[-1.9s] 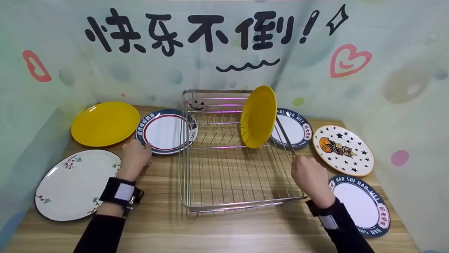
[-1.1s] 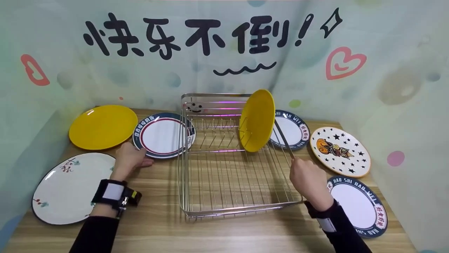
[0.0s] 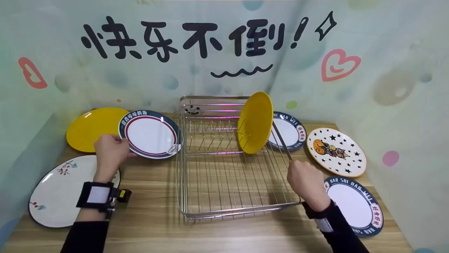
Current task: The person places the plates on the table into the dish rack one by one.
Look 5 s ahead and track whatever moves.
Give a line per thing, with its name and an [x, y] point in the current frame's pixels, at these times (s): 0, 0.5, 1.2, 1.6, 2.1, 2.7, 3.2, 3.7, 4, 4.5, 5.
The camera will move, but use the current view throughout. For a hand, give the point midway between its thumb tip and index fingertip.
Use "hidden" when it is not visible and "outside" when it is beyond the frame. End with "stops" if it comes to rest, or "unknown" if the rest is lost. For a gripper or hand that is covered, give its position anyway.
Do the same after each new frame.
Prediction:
white plate with teal rim and red ring: [150, 135] [141, 129] [133, 120] [136, 112] [141, 109] [153, 102] [189, 114] [192, 116] [195, 116] [203, 122] [209, 127]
left hand: [130, 134] [119, 129] [107, 122] [108, 117] [112, 115] [123, 110] [154, 119] [157, 120] [160, 120] [169, 125] [175, 128]
right hand: [293, 166] [294, 167] [295, 168] [295, 167] [294, 167] [290, 155] [284, 147] [272, 147] [270, 140] [253, 118] [246, 119]

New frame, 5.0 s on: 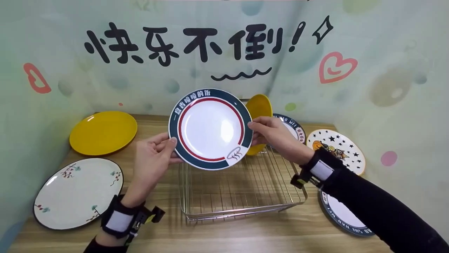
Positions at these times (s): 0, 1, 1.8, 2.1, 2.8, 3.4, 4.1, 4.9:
white plate with teal rim and red ring: [210, 129] [216, 132] [251, 104] [253, 104] [256, 108] [251, 119] [246, 126] [245, 126]
left hand: [177, 131] [180, 132] [180, 150] stops
right hand: [246, 121] [246, 122] [272, 87] [269, 81] [262, 87] [255, 96] [249, 103] [250, 103]

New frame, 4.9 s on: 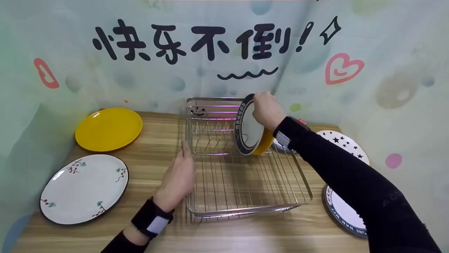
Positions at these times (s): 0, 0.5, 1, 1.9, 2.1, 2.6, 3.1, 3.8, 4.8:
blue-rimmed HAO SHI HAO WEI plate: [282, 144] [282, 144] [282, 144] [282, 144] [282, 144] [282, 144] [282, 144] [282, 144] [299, 130]
right hand: [256, 103] [257, 103] [264, 101] [314, 133] [316, 139] [312, 148] [299, 150] [292, 145] [292, 142]

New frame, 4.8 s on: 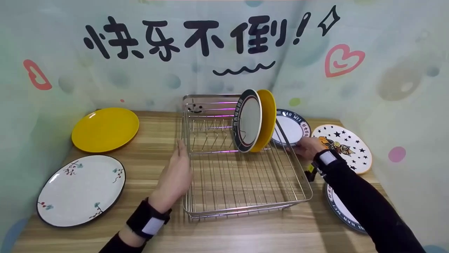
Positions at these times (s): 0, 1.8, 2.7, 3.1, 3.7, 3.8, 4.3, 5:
blue-rimmed HAO SHI HAO WEI plate: [288, 128] [293, 124] [305, 121] [312, 117] [319, 98] [319, 96] [312, 87] [288, 91]
right hand: [291, 138] [297, 132] [322, 135] [328, 129] [339, 112] [340, 109] [337, 101] [315, 101]

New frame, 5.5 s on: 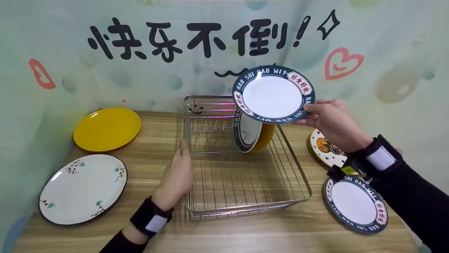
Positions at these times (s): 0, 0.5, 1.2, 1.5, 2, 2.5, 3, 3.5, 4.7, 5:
blue-rimmed HAO SHI HAO WEI plate: [274, 95] [259, 102] [249, 103] [250, 105] [250, 107] [246, 116] [242, 120] stops
right hand: [300, 99] [285, 95] [271, 83] [263, 82] [254, 85] [250, 92] [246, 97] [247, 100] [251, 97] [272, 103]

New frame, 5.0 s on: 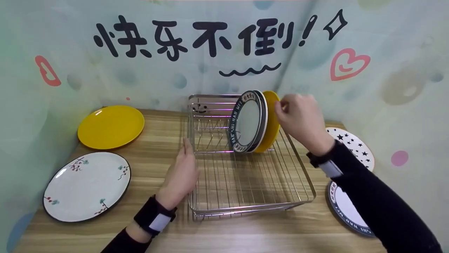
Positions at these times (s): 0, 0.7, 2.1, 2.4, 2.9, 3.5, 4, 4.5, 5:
blue-rimmed HAO SHI HAO WEI plate: [358, 205] [358, 205] [361, 204] [352, 201] [335, 193] [320, 185] stops
right hand: [278, 103] [318, 140] [323, 181] [319, 181] [309, 169] [318, 157] [348, 168] [351, 175] [343, 181]

